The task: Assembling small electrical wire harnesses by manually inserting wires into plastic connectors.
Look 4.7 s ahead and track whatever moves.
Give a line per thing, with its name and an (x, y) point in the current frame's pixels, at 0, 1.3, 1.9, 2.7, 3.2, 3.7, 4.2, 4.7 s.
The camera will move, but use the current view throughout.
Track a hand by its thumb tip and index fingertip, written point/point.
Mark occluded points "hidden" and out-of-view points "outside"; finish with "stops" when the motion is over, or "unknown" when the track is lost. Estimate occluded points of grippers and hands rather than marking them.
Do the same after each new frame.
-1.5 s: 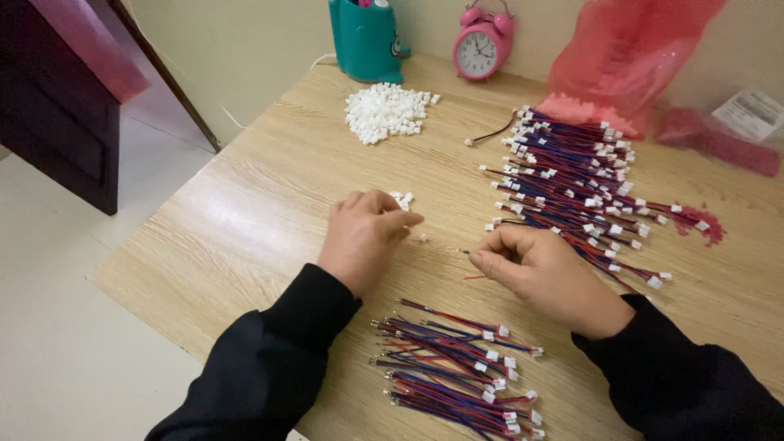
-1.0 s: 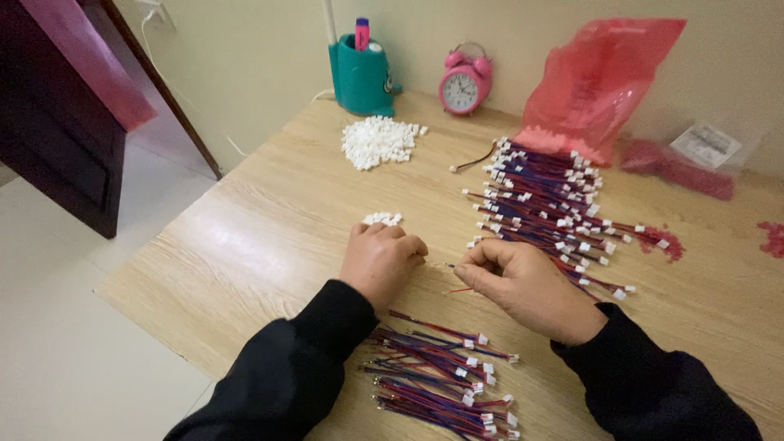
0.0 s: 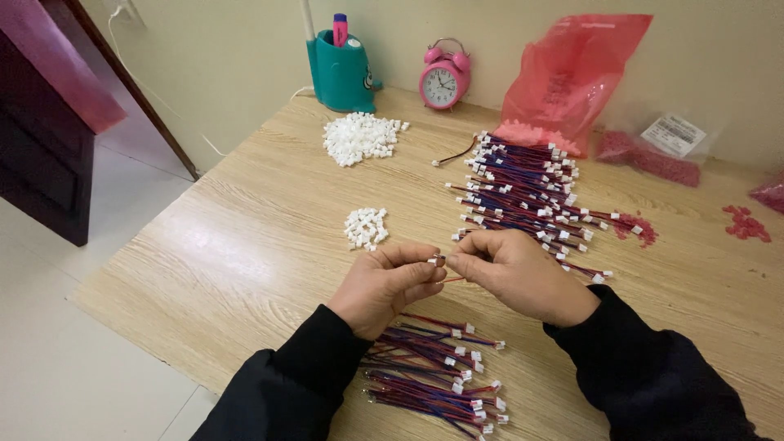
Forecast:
left hand: (436, 270)/(437, 255) (424, 261)/(431, 253) (429, 264)/(437, 255) (427, 260)/(433, 252) (419, 258)/(425, 249) (420, 259)/(425, 251) (422, 260)/(426, 252) (430, 263)/(430, 243)
right hand: (454, 263)/(452, 271) (450, 264)/(452, 270) (450, 269)/(449, 271) (448, 259)/(442, 264) (445, 262)/(452, 265) (448, 264)/(454, 269) (442, 269)/(447, 272) (454, 257)/(457, 254)

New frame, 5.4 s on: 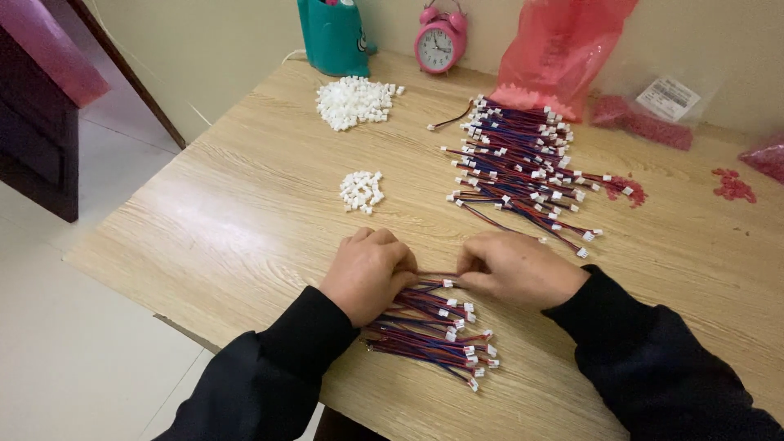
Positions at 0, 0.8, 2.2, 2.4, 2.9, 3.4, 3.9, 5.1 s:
red and blue wire harness: (439, 273) (458, 231) (436, 229) (432, 237) (435, 234) (436, 234) (439, 236) (451, 232)
small white plastic connector: hidden hidden hidden hidden hidden (369, 212) hidden (427, 230)
left hand: (414, 280)/(410, 270) (405, 237)/(411, 233) (415, 230)/(417, 233) (420, 233)/(424, 235) (348, 188)/(350, 182) (364, 223)/(364, 208) (384, 217)/(384, 215) (420, 226)/(429, 220)
right hand: (461, 283)/(469, 274) (511, 234)/(499, 216) (440, 229)/(433, 227) (435, 238)/(426, 237) (435, 239)/(435, 243) (438, 241)/(436, 243) (438, 241)/(438, 243) (448, 232)/(450, 237)

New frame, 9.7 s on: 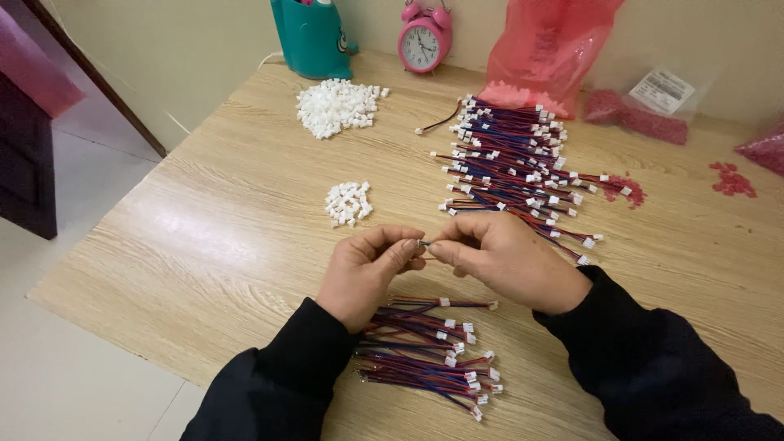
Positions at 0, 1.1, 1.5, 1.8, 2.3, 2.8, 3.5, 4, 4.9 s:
red and blue wire harness: (437, 250) (433, 254) (431, 257) (429, 252) (417, 245) (422, 248) (424, 248) (475, 230) (449, 257)
red and blue wire harness: (442, 303) (442, 303) (442, 303) (442, 303) (442, 303) (442, 303) (442, 303) (442, 303) (460, 266)
small white plastic connector: (419, 244) (422, 245) (416, 241) (412, 239) (404, 238) (409, 241) (415, 242) (444, 206) (429, 215)
left hand: (413, 244)/(419, 234) (417, 244)/(424, 238) (418, 244)/(424, 236) (405, 235)/(413, 230) (400, 237)/(399, 220) (402, 241)/(403, 224) (411, 244)/(407, 225) (442, 300)/(442, 275) (452, 291)/(455, 243)
right hand: (435, 250)/(432, 256) (432, 248)/(435, 252) (430, 243)/(431, 247) (421, 249)/(417, 250) (423, 248)/(422, 252) (429, 243)/(430, 248) (423, 245)/(430, 249) (456, 228)/(457, 205) (478, 277)/(475, 268)

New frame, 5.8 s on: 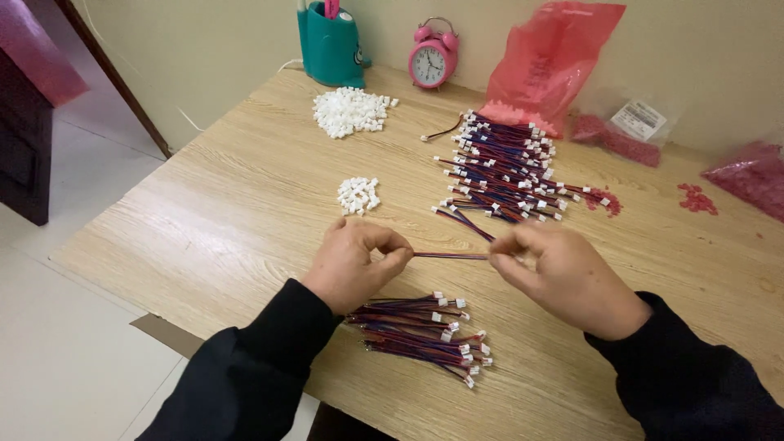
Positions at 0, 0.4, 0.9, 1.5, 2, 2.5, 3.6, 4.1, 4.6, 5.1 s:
red and blue wire harness: (451, 256) (434, 239) (435, 245) (434, 238) (434, 238) (435, 235) (431, 244) (424, 255) (408, 218) (414, 220)
left hand: (409, 250)/(413, 250) (416, 241)/(422, 233) (415, 244)/(417, 237) (416, 235)/(420, 235) (412, 230)/(418, 229) (411, 226)/(418, 230) (414, 235)/(418, 232) (411, 247)/(415, 249) (360, 201)/(361, 191) (372, 196)/(371, 186)
right hand: (495, 260)/(494, 253) (441, 242)/(436, 242) (445, 252)/(441, 252) (442, 238)/(436, 243) (442, 243)/(437, 242) (442, 238)/(438, 237) (438, 247)/(434, 247) (426, 259)/(421, 263) (407, 220)/(407, 225) (414, 221)/(410, 225)

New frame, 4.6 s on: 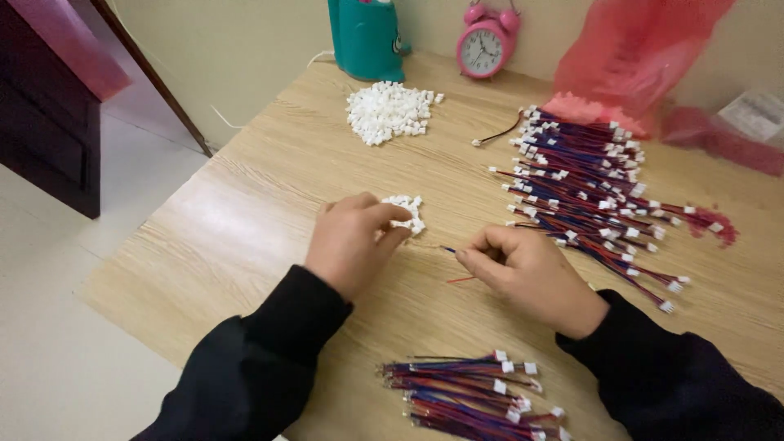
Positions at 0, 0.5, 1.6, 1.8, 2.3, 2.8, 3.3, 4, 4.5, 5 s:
red and blue wire harness: (467, 258) (473, 260) (535, 287) (559, 297) (518, 269) (499, 231) (547, 248) (496, 233) (498, 238) (499, 241)
small white plastic connector: hidden (426, 243) (459, 225) (467, 220) (483, 230) (473, 207) (458, 214) (468, 222) (468, 227) (475, 232)
left hand: (407, 231)/(408, 219) (419, 221)/(419, 208) (435, 223)/(432, 223) (467, 230)/(471, 219) (485, 240)/(490, 217) (477, 216)/(476, 200) (449, 214)/(456, 204) (457, 226)/(465, 215) (460, 227)/(469, 218) (465, 231)/(474, 223)
right hand: (465, 259)/(465, 264) (474, 259)/(468, 263) (532, 286)/(537, 302) (550, 296)/(559, 318) (518, 262)/(523, 283) (493, 225)/(499, 244) (535, 239)/(541, 251) (489, 228)/(495, 243) (495, 232)/(489, 236) (498, 232)/(499, 240)

